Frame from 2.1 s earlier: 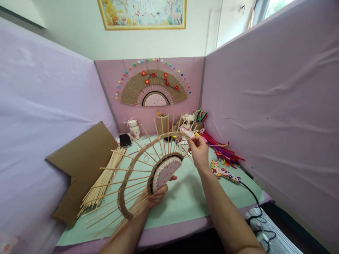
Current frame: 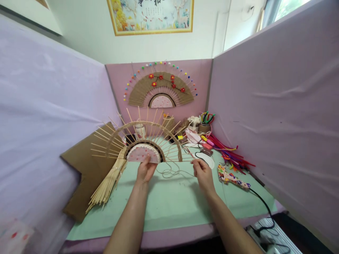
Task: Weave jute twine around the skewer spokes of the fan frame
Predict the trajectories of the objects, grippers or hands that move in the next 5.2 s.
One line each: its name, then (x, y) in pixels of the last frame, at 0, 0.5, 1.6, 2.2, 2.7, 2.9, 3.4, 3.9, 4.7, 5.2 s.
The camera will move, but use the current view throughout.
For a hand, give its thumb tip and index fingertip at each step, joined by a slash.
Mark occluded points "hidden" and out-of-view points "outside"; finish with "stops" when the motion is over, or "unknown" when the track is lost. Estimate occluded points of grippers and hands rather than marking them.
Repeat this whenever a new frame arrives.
skewer fan frame with pink semicircle base: (144, 143) (145, 143) (153, 144) (154, 144) (153, 143) (154, 143) (161, 143) (159, 131) (153, 134) (154, 135)
jute twine strand: (176, 169) (196, 166) (198, 165) (195, 168) (196, 169) (197, 169) (201, 174) (201, 169) (198, 170) (194, 174)
left hand: (149, 155)/(147, 148) (151, 156)/(148, 151) (154, 157)/(152, 152) (154, 157)/(153, 152) (156, 156)/(152, 150) (155, 156)/(152, 150) (160, 157)/(157, 152) (159, 147)/(155, 141) (155, 147)/(151, 141) (160, 149)/(154, 144)
right hand: (194, 160)/(192, 164) (213, 156)/(213, 158) (212, 158)/(203, 155) (202, 169)/(197, 167) (209, 170)/(203, 168) (211, 173)/(207, 171) (200, 175)/(195, 176) (206, 171)/(203, 169) (207, 172)/(204, 171) (201, 176)/(194, 173)

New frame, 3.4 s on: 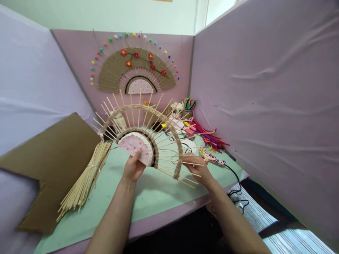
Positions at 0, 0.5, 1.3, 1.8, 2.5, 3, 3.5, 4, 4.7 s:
skewer fan frame with pink semicircle base: (140, 133) (136, 120) (130, 124) (130, 124) (128, 124) (130, 124) (124, 125) (130, 125) (124, 131)
jute twine strand: (183, 161) (182, 155) (179, 157) (175, 161) (179, 162) (175, 167) (173, 167) (177, 163) (178, 166)
left hand: (140, 149)/(138, 143) (137, 138)/(133, 131) (133, 138)/(128, 132) (139, 140)/(132, 135) (133, 139)/(127, 133) (134, 139)/(128, 133) (131, 140)/(125, 137) (138, 143)/(133, 140) (129, 143)/(123, 138)
right hand: (182, 161)/(178, 163) (188, 157)/(185, 155) (188, 157)/(185, 157) (183, 162)/(177, 159) (196, 162)/(183, 157) (185, 164)/(179, 158) (180, 166)/(174, 161) (182, 158)/(180, 159) (186, 164)/(183, 163)

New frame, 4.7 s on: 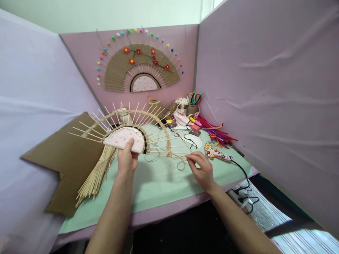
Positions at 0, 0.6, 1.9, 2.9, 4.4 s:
skewer fan frame with pink semicircle base: (129, 128) (150, 132) (145, 138) (156, 145) (150, 147)
jute twine strand: (181, 161) (177, 165) (173, 171) (174, 171) (181, 166)
left hand: (134, 139)/(128, 134) (151, 144)/(147, 138) (144, 150)/(144, 146) (153, 152)/(160, 148) (166, 165)/(168, 153)
right hand: (189, 159)/(186, 158) (178, 160)/(181, 159) (175, 177)/(172, 166) (179, 162)/(173, 165) (184, 166)/(188, 168)

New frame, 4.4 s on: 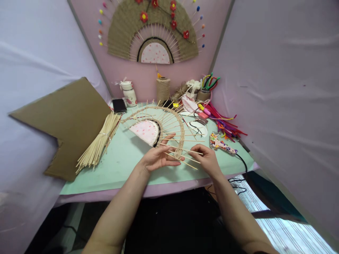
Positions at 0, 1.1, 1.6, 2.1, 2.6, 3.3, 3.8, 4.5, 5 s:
skewer fan frame with pink semicircle base: (155, 127) (156, 126) (159, 130) (159, 128) (159, 127) (163, 126) (164, 128) (163, 126) (169, 129)
jute twine strand: (185, 151) (188, 145) (188, 143) (192, 144) (200, 141) (193, 142) (191, 142) (205, 139) (203, 136)
left hand: (171, 148)/(173, 136) (171, 149)/(175, 135) (175, 152)/(180, 139) (175, 153)/(179, 139) (173, 151)/(176, 137) (175, 155)/(182, 141) (171, 159)/(177, 143) (171, 161)/(175, 144) (174, 167)/(180, 151)
right hand: (189, 151)/(192, 153) (191, 143)/(191, 145) (188, 140)/(188, 142) (193, 142)/(194, 144) (209, 143)/(213, 140) (193, 140)/(193, 142) (191, 141)/(191, 144) (217, 137)/(216, 137) (206, 134)/(205, 137)

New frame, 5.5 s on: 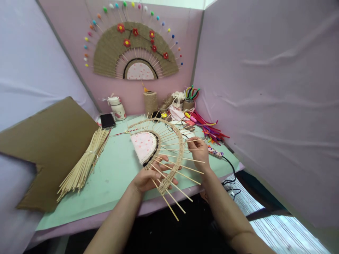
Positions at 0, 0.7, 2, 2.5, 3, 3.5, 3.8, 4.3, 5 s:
skewer fan frame with pink semicircle base: (156, 143) (160, 143) (160, 146) (169, 146) (166, 144) (138, 150) stops
jute twine strand: (187, 141) (196, 137) (178, 144) (180, 144) (179, 139) (169, 140) (172, 143) (172, 145) (171, 147)
left hand: (160, 178)/(167, 161) (160, 178)/(168, 162) (160, 182)/(169, 166) (167, 185)/(177, 167) (149, 140)/(160, 139) (125, 151)/(133, 148) (127, 152)/(134, 149) stops
right hand: (188, 139)/(188, 142) (203, 136)/(202, 137) (187, 134)/(177, 138) (195, 133)/(187, 135) (192, 138)/(184, 137) (177, 144)/(179, 137) (180, 142)/(181, 141) (182, 144)/(182, 145) (180, 147)/(180, 149)

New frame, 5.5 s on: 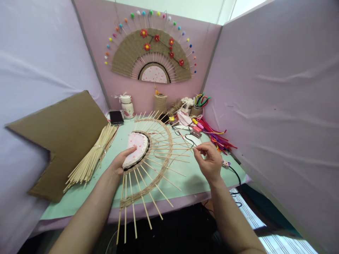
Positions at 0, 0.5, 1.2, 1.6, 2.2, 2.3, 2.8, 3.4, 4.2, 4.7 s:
skewer fan frame with pink semicircle base: (147, 150) (147, 151) (153, 154) (155, 156) (152, 158) (151, 163) (145, 157) (147, 151) stops
jute twine strand: (185, 150) (184, 150) (181, 150) (179, 146) (161, 136) (154, 135) (152, 131) (153, 125) (152, 116) (158, 116)
left hand: (137, 150)/(144, 149) (138, 150)/(144, 147) (141, 154)/(147, 153) (144, 154)/(150, 153) unknown
right hand: (195, 149)/(196, 151) (194, 150)/(196, 152) (184, 150)/(188, 155) (179, 143)/(180, 147) (163, 131)/(164, 137) (157, 131)/(159, 137) (153, 130)/(156, 137) (154, 122)/(158, 123) (155, 115)/(149, 115) (161, 112)/(158, 114)

